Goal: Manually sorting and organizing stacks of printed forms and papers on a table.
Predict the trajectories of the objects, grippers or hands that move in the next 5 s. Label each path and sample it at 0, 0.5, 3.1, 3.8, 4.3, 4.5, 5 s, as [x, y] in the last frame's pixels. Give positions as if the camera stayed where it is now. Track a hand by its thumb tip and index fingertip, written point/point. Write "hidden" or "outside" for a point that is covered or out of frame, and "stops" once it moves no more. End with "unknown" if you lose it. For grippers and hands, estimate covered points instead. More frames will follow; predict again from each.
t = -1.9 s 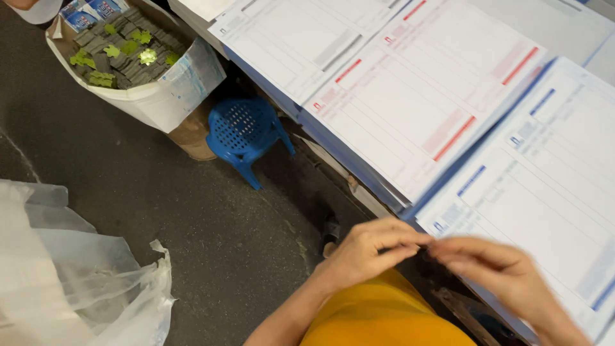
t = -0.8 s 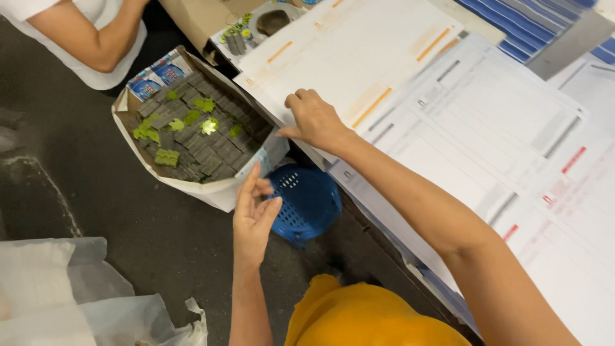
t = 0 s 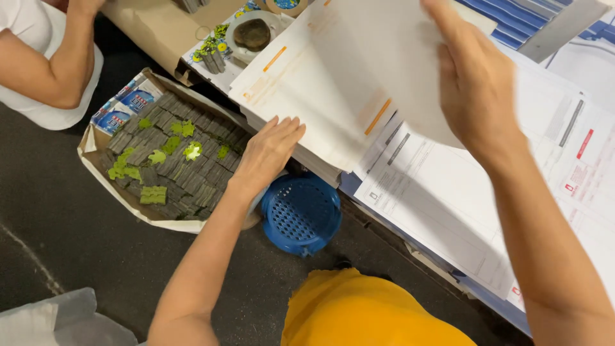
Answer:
orange-printed form sheet: [408, 58] [466, 126] outside outside outside outside outside
orange-printed form sheet: [317, 86] [329, 64] [501, 127] [551, 144] [551, 144] [589, 156] outside
red-printed form sheet: [588, 207] [588, 207] [588, 207] [568, 224] outside outside outside
left hand: [289, 145]/[301, 124] [295, 119]/[292, 116] [476, 166]/[473, 109] [525, 216]/[547, 201] [529, 212]/[547, 189] [571, 248]/[613, 241] [612, 333]/outside
right hand: [449, 50]/[435, 3] [430, 247]/[445, 220] outside outside outside unknown

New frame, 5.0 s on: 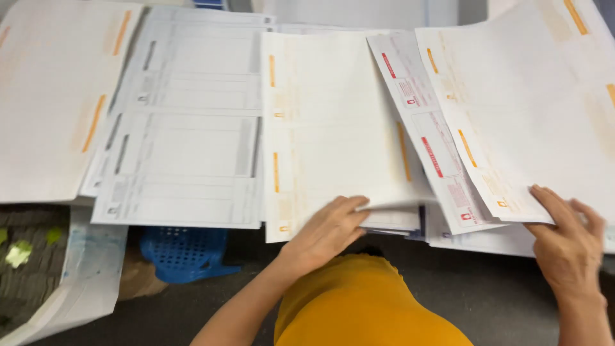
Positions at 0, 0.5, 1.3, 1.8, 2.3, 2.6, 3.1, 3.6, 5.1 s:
orange-printed form sheet: [524, 108] [564, 157] [536, 108] [554, 116] [567, 121] [607, 125] outside hidden hidden
orange-printed form sheet: [336, 130] [368, 129] [372, 125] [399, 130] [518, 140] [527, 150] [565, 155] outside hidden
red-printed form sheet: [432, 135] outside [533, 142] [553, 154] [565, 162] [614, 116] outside hidden hidden
red-printed form sheet: [371, 187] [371, 187] [371, 187] [365, 121] [433, 86] [454, 81] [476, 83] [484, 156] hidden
left hand: [362, 234]/[366, 215] [367, 213]/[366, 206] [358, 196]/[360, 183] [392, 198]/[404, 174] [552, 254]/[551, 246] [540, 231]/[537, 231] [556, 227]/[539, 221] outside unknown
right hand: [541, 217]/[527, 224] [534, 267]/[539, 249] [538, 196]/[535, 194] unknown

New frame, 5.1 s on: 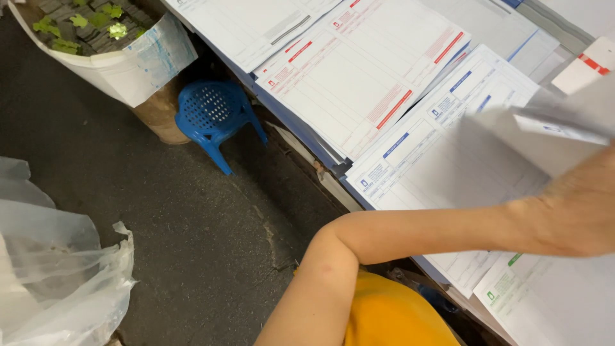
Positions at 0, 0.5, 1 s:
orange-printed form sheet: hidden [607, 129] outside

